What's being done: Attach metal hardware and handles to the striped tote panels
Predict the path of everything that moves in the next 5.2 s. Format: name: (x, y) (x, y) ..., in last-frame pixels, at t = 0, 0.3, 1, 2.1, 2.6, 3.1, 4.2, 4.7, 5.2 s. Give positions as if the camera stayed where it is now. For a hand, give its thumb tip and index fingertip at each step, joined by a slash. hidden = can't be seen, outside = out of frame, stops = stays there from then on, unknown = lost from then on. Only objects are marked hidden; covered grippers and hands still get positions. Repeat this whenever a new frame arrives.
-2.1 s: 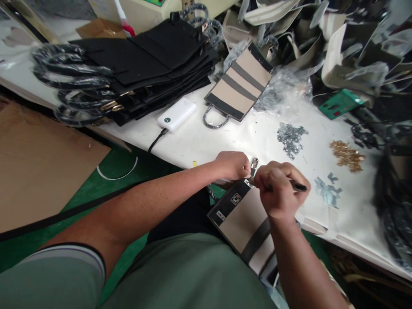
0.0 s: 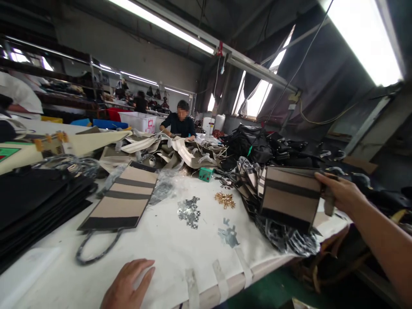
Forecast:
beige and black striped tote panel: (126, 197) (126, 197) (124, 201) (156, 254) (178, 294) outside outside outside outside
hand tool with wrapped handle: hidden (287, 189) (202, 221) (210, 206) stops
left hand: (152, 270)/(152, 267) (151, 271)/(153, 269) (118, 249)/(117, 236) (76, 265)/(94, 255) unknown

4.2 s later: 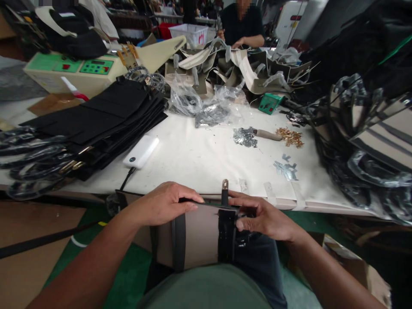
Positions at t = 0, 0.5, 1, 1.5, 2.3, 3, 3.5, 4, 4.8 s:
beige and black striped tote panel: (183, 236) (179, 209) (179, 207) (181, 206) (176, 207) (176, 209) stops
narrow slotted metal plate: hidden hidden hidden hidden hidden hidden (276, 162) (222, 181) (220, 180)
left hand: (197, 207)/(204, 205) (204, 184)/(209, 180) (217, 195)/(219, 181) stops
right hand: (238, 225)/(226, 203) (232, 189)/(225, 178) (232, 184)/(227, 180) (233, 187)/(226, 181) (254, 174)/(249, 168) (283, 165)/(284, 165) (279, 159)/(280, 159) (225, 180)/(222, 181) (225, 180)/(223, 180)

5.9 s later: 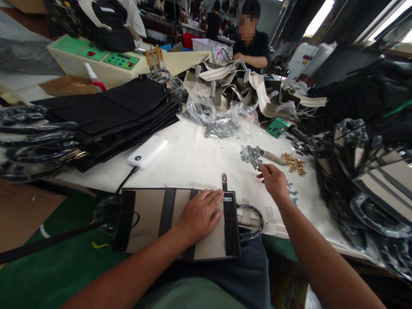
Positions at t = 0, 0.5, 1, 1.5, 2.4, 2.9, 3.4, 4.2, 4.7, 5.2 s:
hand tool with wrapped handle: (273, 158) (273, 158) (273, 158) (273, 158) (273, 158) (274, 155) (264, 193) (242, 193) (244, 194) (239, 196)
square metal backing plate: (259, 174) (230, 221) stops
left hand: (219, 211)/(225, 193) (221, 213)/(226, 194) (222, 212)/(226, 195) (221, 213)/(226, 195) (220, 211)/(225, 194) (226, 201)/(228, 195) (226, 200)/(228, 200) (226, 199)/(227, 199) (225, 196)/(219, 196) (223, 198)/(218, 197)
right hand: (261, 165)/(258, 168) (231, 217)/(236, 227) (233, 216)/(235, 223) (232, 217)/(233, 220) (268, 171)/(269, 165) (268, 156)/(269, 150) (274, 177)/(273, 187) (236, 185)/(240, 196) (238, 187)/(241, 187) unknown

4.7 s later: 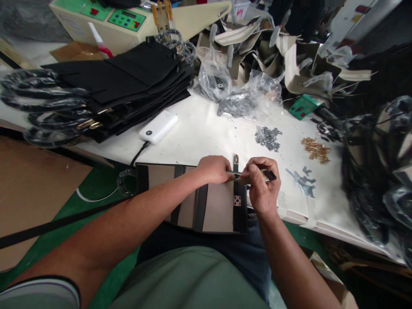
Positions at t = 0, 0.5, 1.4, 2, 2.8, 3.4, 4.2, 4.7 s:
hand tool with wrapped handle: (257, 175) (251, 176) (240, 178) (245, 175) (253, 173) (260, 184) (265, 181) (267, 183)
left hand: (235, 177)/(228, 176) (233, 178)/(227, 177) (233, 178)/(227, 177) (232, 177)/(230, 175) (231, 176)/(230, 175) (235, 194)/(232, 186) (222, 236)/(241, 210) (224, 236)/(241, 207)

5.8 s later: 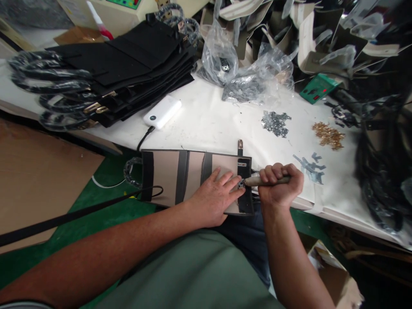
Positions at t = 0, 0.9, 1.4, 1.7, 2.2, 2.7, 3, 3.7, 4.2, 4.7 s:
beige and black striped tote panel: (196, 180) (196, 180) (195, 181) (196, 180) (195, 183) (192, 183) (194, 188) (234, 217) (268, 241) (263, 208)
hand tool with wrapped handle: (266, 179) (256, 175) (249, 179) (284, 186) (259, 179) (247, 238) (259, 236) (261, 201) (262, 178) (232, 157)
left hand: (228, 213)/(245, 190) (226, 214)/(242, 191) (227, 214)/(242, 189) (226, 214)/(241, 192) (227, 215)/(240, 194) (226, 213)/(241, 197) (225, 227)/(238, 210) unknown
right hand: (290, 166)/(287, 178) (246, 165)/(252, 180) (239, 171)/(246, 184) (269, 173)/(274, 190) (252, 168)/(256, 182) (256, 208)/(247, 213) (250, 223)/(245, 218) unknown

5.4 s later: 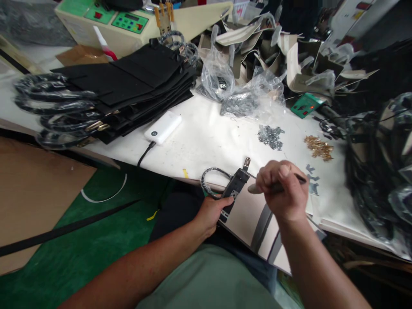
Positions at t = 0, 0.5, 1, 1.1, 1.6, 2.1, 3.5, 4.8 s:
beige and black striped tote panel: (267, 225) (273, 221) (269, 221) (270, 221) (264, 226) (270, 221) (275, 224) (267, 216)
hand tool with wrapped handle: (276, 184) (263, 199) (247, 181) (243, 177) (272, 188) (253, 187) (306, 133) (306, 133)
left hand: (238, 199)/(236, 200) (238, 199)/(236, 198) (238, 199)/(235, 197) (237, 199)/(234, 195) (236, 200)/(236, 199) (236, 200)/(235, 198) (239, 188)/(248, 176) (236, 186)/(245, 173)
right hand: (275, 166)/(275, 183) (277, 185)/(272, 199) unknown

